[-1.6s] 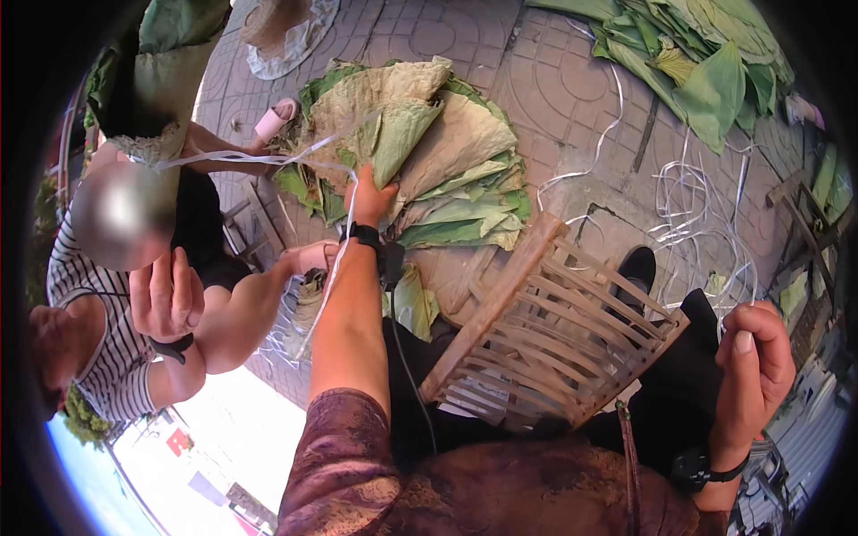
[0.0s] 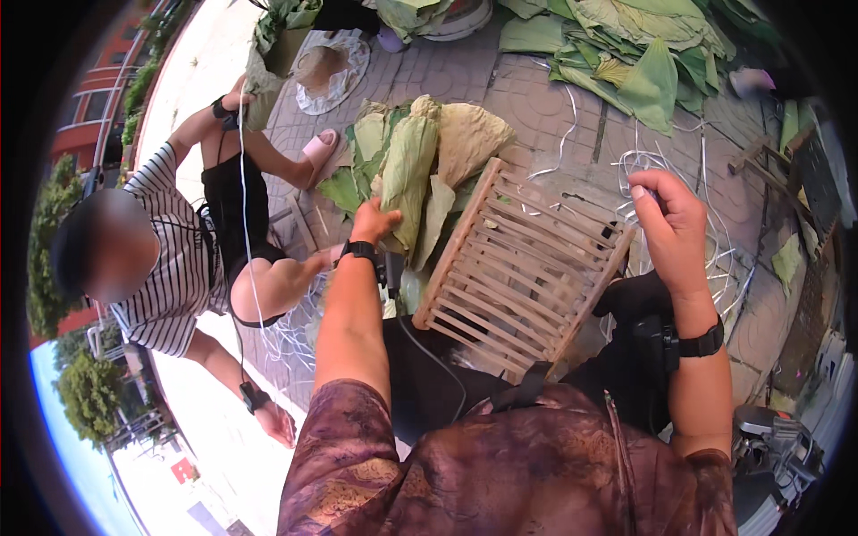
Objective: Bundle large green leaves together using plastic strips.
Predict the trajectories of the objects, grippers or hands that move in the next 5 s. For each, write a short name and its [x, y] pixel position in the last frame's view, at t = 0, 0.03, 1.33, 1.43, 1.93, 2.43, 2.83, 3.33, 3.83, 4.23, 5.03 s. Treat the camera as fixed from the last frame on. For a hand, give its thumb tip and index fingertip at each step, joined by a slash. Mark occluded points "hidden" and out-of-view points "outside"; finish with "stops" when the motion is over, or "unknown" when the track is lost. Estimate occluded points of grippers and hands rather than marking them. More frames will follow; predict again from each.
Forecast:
pale green and tan leaf bundle: [410, 167] [410, 165] [537, 290] [517, 323] [509, 269] [511, 260] [513, 292] [518, 257] [533, 263] [536, 261] [522, 265]
white plastic strip: [633, 174] [634, 174] [632, 263] [612, 283] [500, 221] [610, 173] [551, 251] [543, 228] [694, 217] [454, 246] [515, 316]
left hand: [397, 212]/[389, 202] [394, 211]/[385, 202] [502, 326]/[505, 302] [494, 311]/[498, 288] [479, 295]/[457, 268] [495, 303]/[487, 270] [503, 304]/[499, 271] [517, 302]/[470, 257] [521, 306]/[489, 267] [526, 306]/[480, 271] [519, 301]/[483, 258]
right hand: [640, 190]/[637, 180] [640, 190]/[638, 179] [643, 279]/[641, 267] [598, 313]/[591, 303] [518, 286]/[502, 270] [614, 229]/[632, 192] [546, 309]/[542, 281] [534, 293]/[525, 265] [716, 188]/[732, 153] [491, 290]/[476, 281] [547, 351]/[535, 335]

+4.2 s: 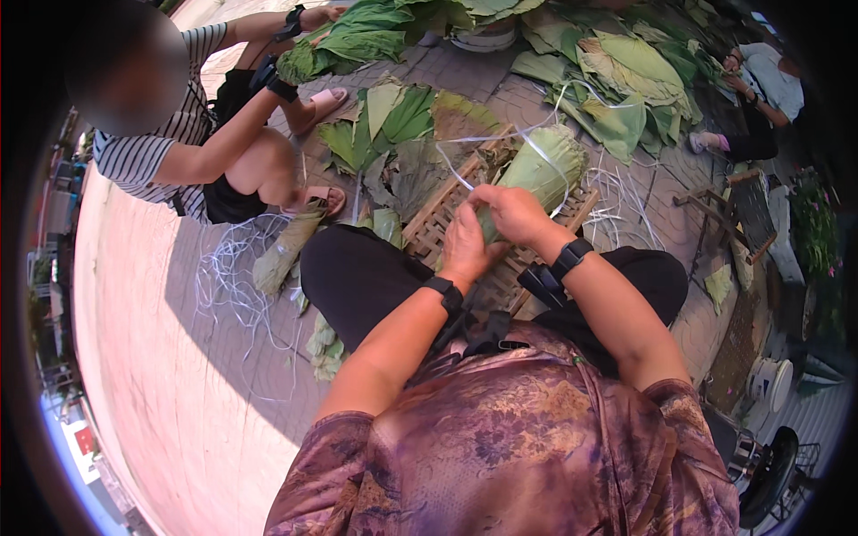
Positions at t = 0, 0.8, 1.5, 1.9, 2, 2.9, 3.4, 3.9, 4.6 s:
pale green and tan leaf bundle: [536, 177] [520, 188] [492, 167] [527, 256] [507, 253] [539, 256] [500, 230] [507, 248] [517, 223]
white plastic strip: [463, 167] [498, 244] [508, 223] [445, 231] [470, 180] [487, 144] [487, 198] [528, 173] [490, 211]
left hand: [506, 240]/[474, 199] [499, 238]/[472, 197] [466, 211]/[466, 192] [448, 250]/[499, 208] [447, 225]/[488, 209] [460, 186]/[487, 176] [431, 203]/[442, 190] [515, 213]/[522, 202] [516, 195]/[524, 192]
right hand: [484, 211]/[472, 203] [529, 269]/[518, 255] [607, 276]/[603, 275] [618, 174]/[619, 173] [619, 147]/[626, 147] [570, 195]/[554, 193] [518, 233]/[523, 209] [518, 220]/[517, 211] [548, 201]/[550, 201]

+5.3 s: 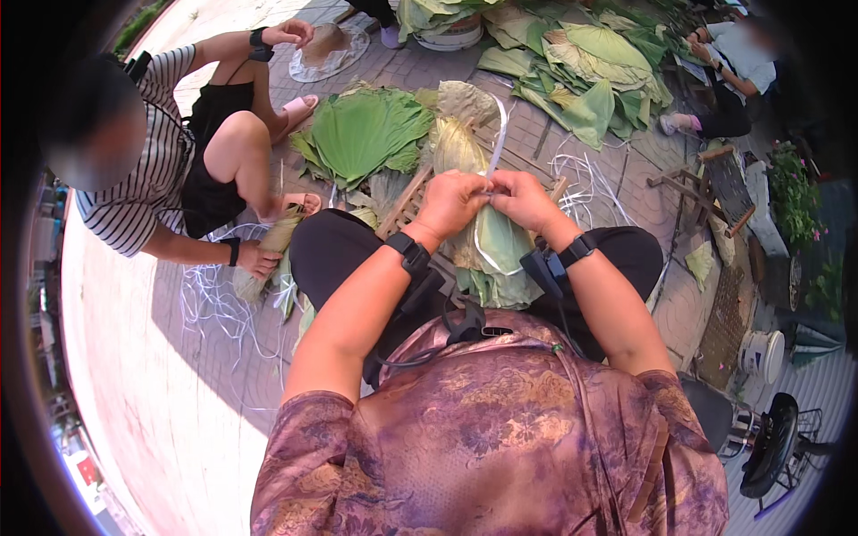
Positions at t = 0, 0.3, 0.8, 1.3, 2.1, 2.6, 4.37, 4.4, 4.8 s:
pale green and tan leaf bundle: [485, 228] [483, 229] [486, 227] [481, 239] [487, 233] [480, 223] [481, 213] [483, 212] [483, 203]
white plastic strip: [488, 185] [488, 177] [486, 195] [494, 208] [500, 206] [486, 205] [472, 193] [473, 191] [470, 184]
left hand: [487, 196]/[488, 187] [486, 185]/[478, 181] [459, 198]/[450, 205] [484, 190]/[490, 201] [495, 211]/[501, 206] [491, 220]/[493, 212] [293, 256]/[274, 248] [227, 282]/[201, 278] unknown
right hand: [493, 198]/[481, 187] [496, 194]/[481, 189] [522, 195]/[521, 189] [526, 214]/[526, 211] [506, 216]/[511, 213] [505, 217]/[499, 210] [505, 186]/[515, 191] [505, 184]/[515, 189] [499, 174]/[501, 173]

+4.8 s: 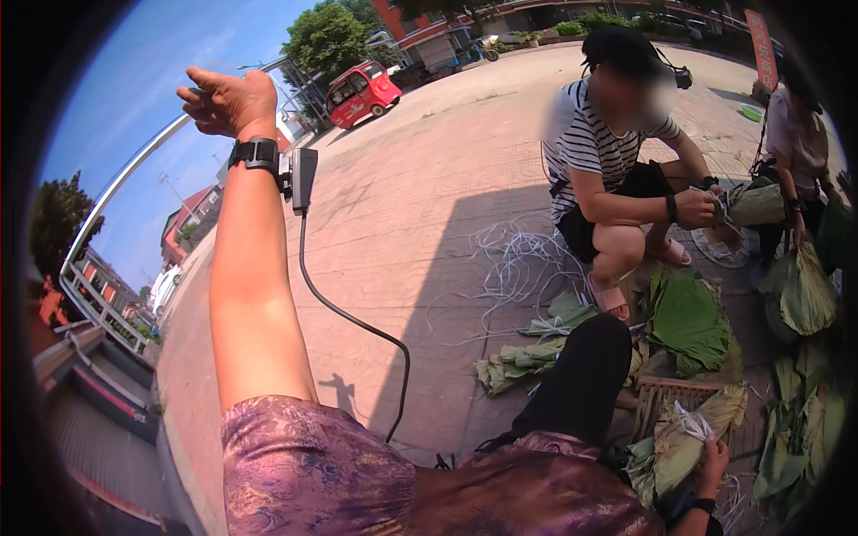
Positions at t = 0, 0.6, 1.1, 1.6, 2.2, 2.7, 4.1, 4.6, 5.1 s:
pale green and tan leaf bundle: [684, 442] [697, 441] [640, 293] [564, 347] hidden hidden [511, 297] stops
white plastic strip: [694, 423] [694, 420] [614, 304] [541, 361] hidden hidden hidden hidden [499, 316]
white plastic strip: hidden hidden hidden hidden hidden [692, 524] hidden [787, 437] [763, 445]
left hand: [256, 75]/[200, 69] [658, 404]/[695, 354] [588, 311]/[602, 271] [529, 372]/[534, 346] [568, 284]/[571, 274] [673, 345]/[679, 339] [584, 312]/[700, 114] [711, 278]/[710, 261] [649, 357]/[667, 329]
right hand: [711, 438]/[711, 440] [713, 427]/[720, 415] [661, 341]/[654, 299] [770, 464]/[788, 439] outside [683, 530]/[687, 528] unknown

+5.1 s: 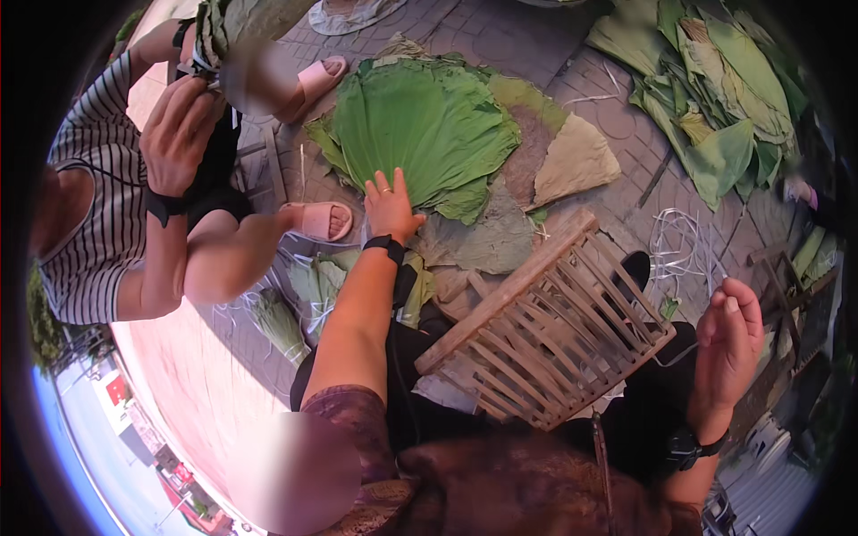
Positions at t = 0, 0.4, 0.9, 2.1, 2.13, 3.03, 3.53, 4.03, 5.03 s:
green leaf bundle: [416, 131] [416, 130] [371, 121] [393, 103] [393, 105] [585, 285] [586, 307] [590, 334] [599, 301]
white plastic strip: [711, 288] [710, 274] [704, 280] [650, 249] [654, 250] [622, 400] [623, 374] [656, 343] [616, 308]
left hand: [418, 219]/[397, 169] [409, 203]/[406, 166] [364, 175]/[363, 170] [370, 162]/[370, 152] [368, 167]/[368, 156] [540, 331]/[535, 309] [530, 314]/[518, 304] [543, 393]/[552, 383] [543, 323]/[534, 288]
right hand: [735, 299]/[729, 280] [733, 301]/[725, 287] [719, 305]/[710, 290] [653, 256]/[647, 245] [653, 256]/[648, 245] [635, 369]/[632, 354] [599, 395]/[607, 386] [577, 349]/[572, 336] [594, 343]/[604, 320]

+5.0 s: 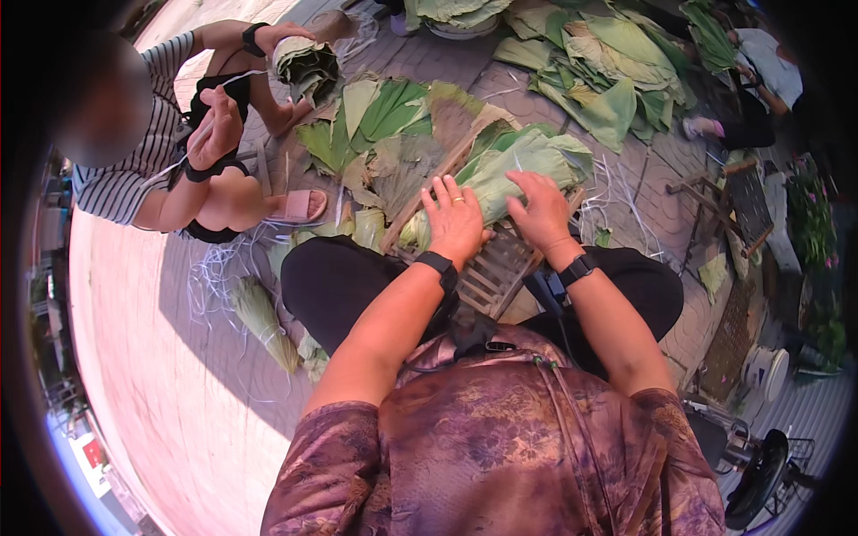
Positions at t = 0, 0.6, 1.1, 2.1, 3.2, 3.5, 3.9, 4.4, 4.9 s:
green leaf bundle: [509, 174] [503, 169] [476, 174] [543, 183] [530, 272] [478, 183] [530, 232] [474, 203] [480, 224]
white plastic strip: [517, 163] [543, 191] [522, 163] [465, 97] [448, 230] [494, 157] [458, 197] [492, 196] [503, 171]
left hand: [479, 218]/[465, 187] [495, 223]/[499, 206] [494, 197]/[484, 174] [495, 242]/[472, 178] [456, 272]/[513, 223] [447, 181]/[457, 164] [459, 208]/[483, 179] [469, 228]/[480, 196] [488, 246]/[488, 223]
right hand: [514, 199]/[513, 175] [507, 199]/[500, 207] [471, 233]/[492, 217] [504, 169]/[488, 157] [566, 194]/[565, 198] [538, 178]/[545, 173] [558, 193]/[540, 192] [508, 220]/[513, 218] [492, 234]/[496, 230]

